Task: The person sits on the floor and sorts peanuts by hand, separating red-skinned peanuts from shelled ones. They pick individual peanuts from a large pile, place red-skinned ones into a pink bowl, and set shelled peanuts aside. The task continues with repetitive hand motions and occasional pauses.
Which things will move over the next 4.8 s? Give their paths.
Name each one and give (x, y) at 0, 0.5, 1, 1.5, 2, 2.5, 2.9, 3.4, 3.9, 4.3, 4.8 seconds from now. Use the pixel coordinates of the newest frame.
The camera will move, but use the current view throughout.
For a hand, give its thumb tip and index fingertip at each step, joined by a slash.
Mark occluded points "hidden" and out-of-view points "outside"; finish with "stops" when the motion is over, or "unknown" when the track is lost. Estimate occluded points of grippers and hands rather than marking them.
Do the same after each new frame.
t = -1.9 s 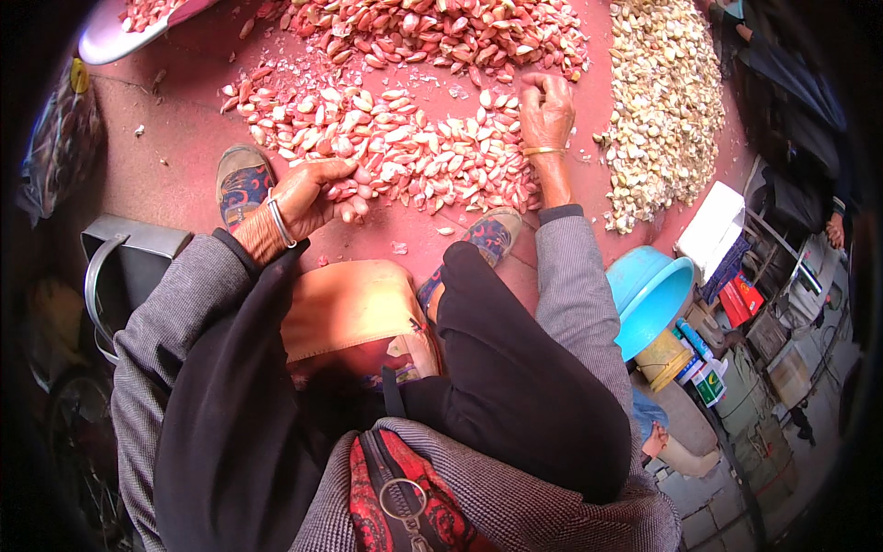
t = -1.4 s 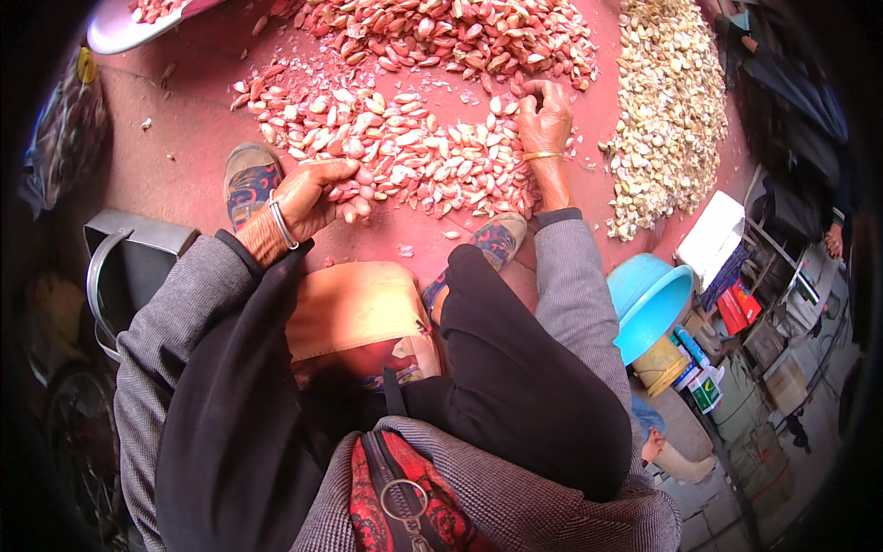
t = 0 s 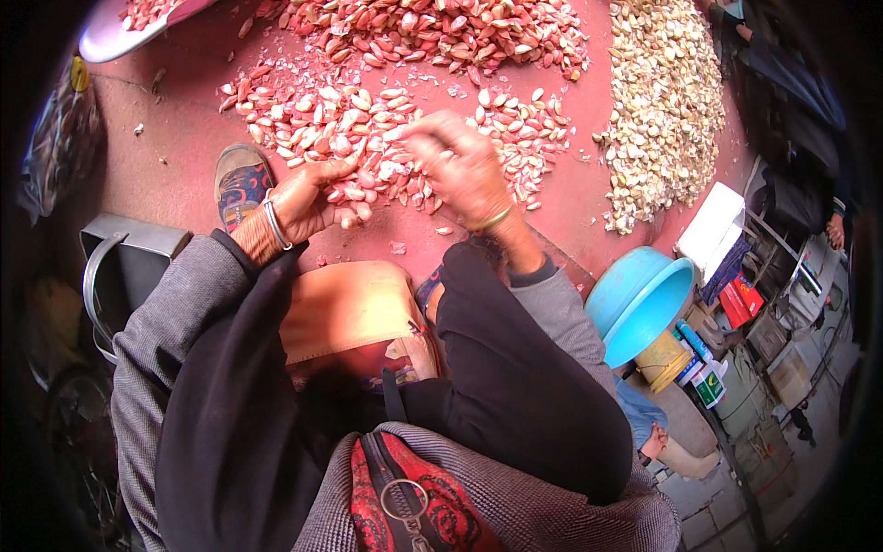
left hand: (350, 157)/(368, 174) (346, 168)/(358, 175) (340, 166)/(354, 172) (335, 165)/(353, 177) (336, 163)/(355, 177) (332, 164)/(348, 174) (338, 165)/(353, 177) (360, 160)/(378, 183) unknown
right hand: (418, 142)/(415, 137) (504, 92)/(496, 84) (448, 109)/(457, 108) (500, 76)/(505, 66) (512, 86)/(497, 71) (505, 102)/(503, 87) (500, 100)/(503, 94) (396, 178)/(390, 161) (403, 197)/(398, 188) (443, 152)/(437, 142) (492, 115)/(479, 104)

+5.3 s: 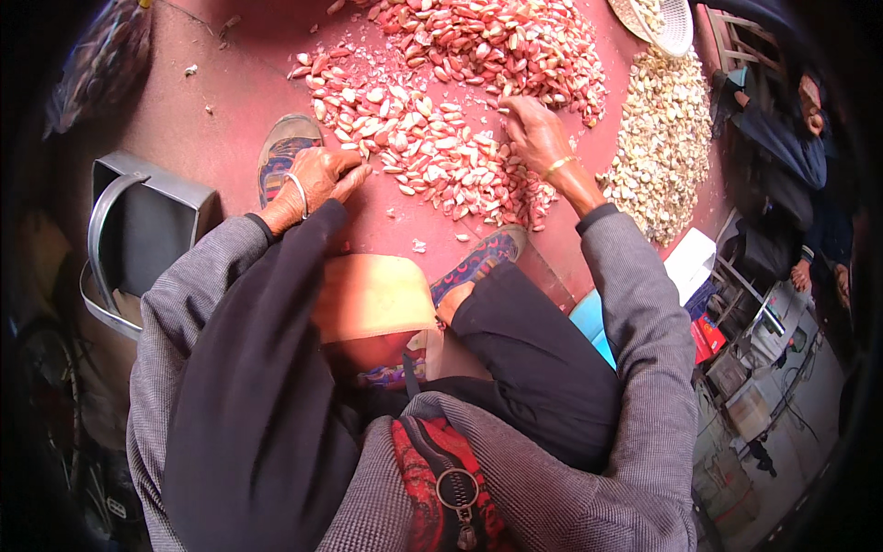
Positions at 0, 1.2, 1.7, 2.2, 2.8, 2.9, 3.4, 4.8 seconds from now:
handful of red-skinned peanuts: hidden (377, 180) (384, 181) (388, 179) (363, 174) (359, 175) (355, 179) (362, 185)
left hand: (366, 169)/(348, 175) (397, 152)/(401, 175) (401, 159)/(410, 178) (401, 151)/(411, 171) (376, 150)/(384, 165) (373, 150)/(380, 167) (372, 156)/(376, 175) (378, 165)/(383, 185)
right hand: (510, 118)/(505, 104) (525, 116)/(518, 105) (503, 125)/(508, 120) (482, 127)/(480, 117) (549, 116)/(538, 103) (542, 117)/(532, 109) (512, 108)/(521, 106) (539, 131)/(532, 120)

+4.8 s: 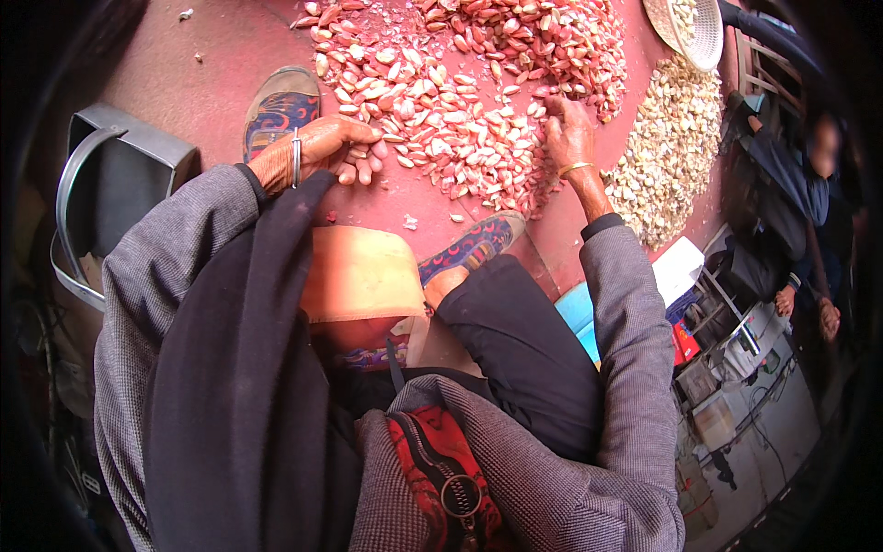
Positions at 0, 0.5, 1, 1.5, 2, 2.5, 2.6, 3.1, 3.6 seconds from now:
right hand: (551, 118)/(546, 106) (556, 111)/(549, 94) (539, 98)/(527, 82) (528, 94)/(527, 87) (473, 109)/(480, 104) (469, 98)/(468, 91) (503, 82)/(501, 74) (520, 78)/(515, 60) (528, 89)/(520, 79)

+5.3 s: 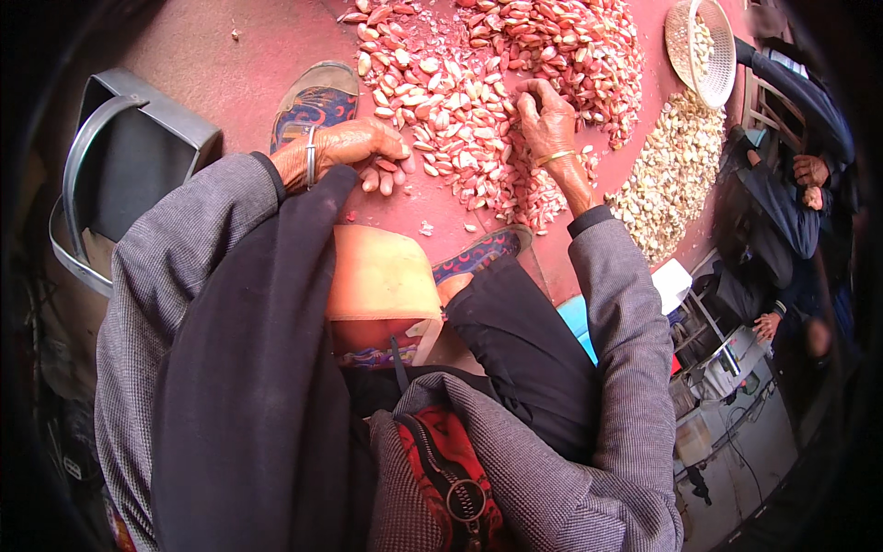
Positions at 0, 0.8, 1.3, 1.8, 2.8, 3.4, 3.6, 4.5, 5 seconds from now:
left hand: (406, 148)/(406, 169) (408, 148)/(407, 167) (407, 133)/(409, 156) (406, 126)/(410, 151) (405, 135)/(409, 157) stops
right hand: (524, 94)/(521, 90) (492, 81)/(498, 76) (498, 89)/(493, 92) (441, 136)/(443, 134) (488, 91)/(488, 94) (487, 87)/(488, 89) (489, 87)/(491, 88) (511, 79)/(512, 64) (501, 70)/(498, 65)

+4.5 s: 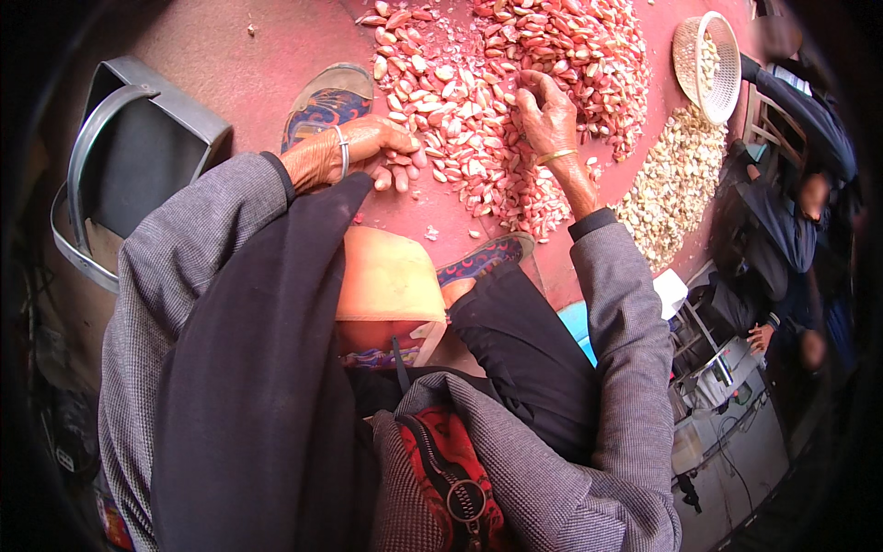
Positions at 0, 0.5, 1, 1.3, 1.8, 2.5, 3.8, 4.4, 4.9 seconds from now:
handful of red-skinned peanuts: (397, 158) (397, 158) (397, 158) (403, 137) (411, 111) (422, 99) (400, 134) (407, 117) hidden
right hand: (521, 89)/(523, 74) (513, 80)/(509, 75) (479, 60)/(491, 62) (494, 66)/(500, 66) (484, 55)/(493, 56) (487, 63)/(499, 63) (487, 60)/(490, 55) (449, 104)/(450, 99) (505, 75)/(509, 55)

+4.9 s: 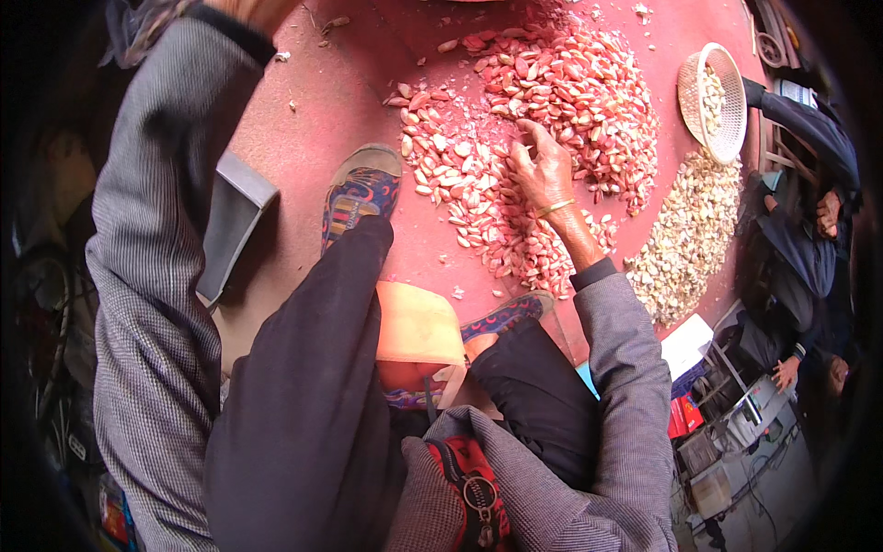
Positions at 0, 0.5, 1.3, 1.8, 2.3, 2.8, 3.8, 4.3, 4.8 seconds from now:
left hand: outside (413, 97)/(436, 118) (451, 202)/(455, 220) (450, 204)/(452, 223) (446, 174)/(460, 201) (450, 190)/(458, 208) (446, 169)/(463, 200) (451, 185)/(459, 205) (452, 199)/(458, 213)
right hand: (519, 145)/(522, 125) (497, 144)/(496, 116) (503, 142)/(502, 130) (514, 129)/(516, 119) (503, 143)/(503, 141) (511, 138)/(513, 123) (483, 155)/(489, 153) (493, 145)/(496, 132) (510, 79)/(522, 74)

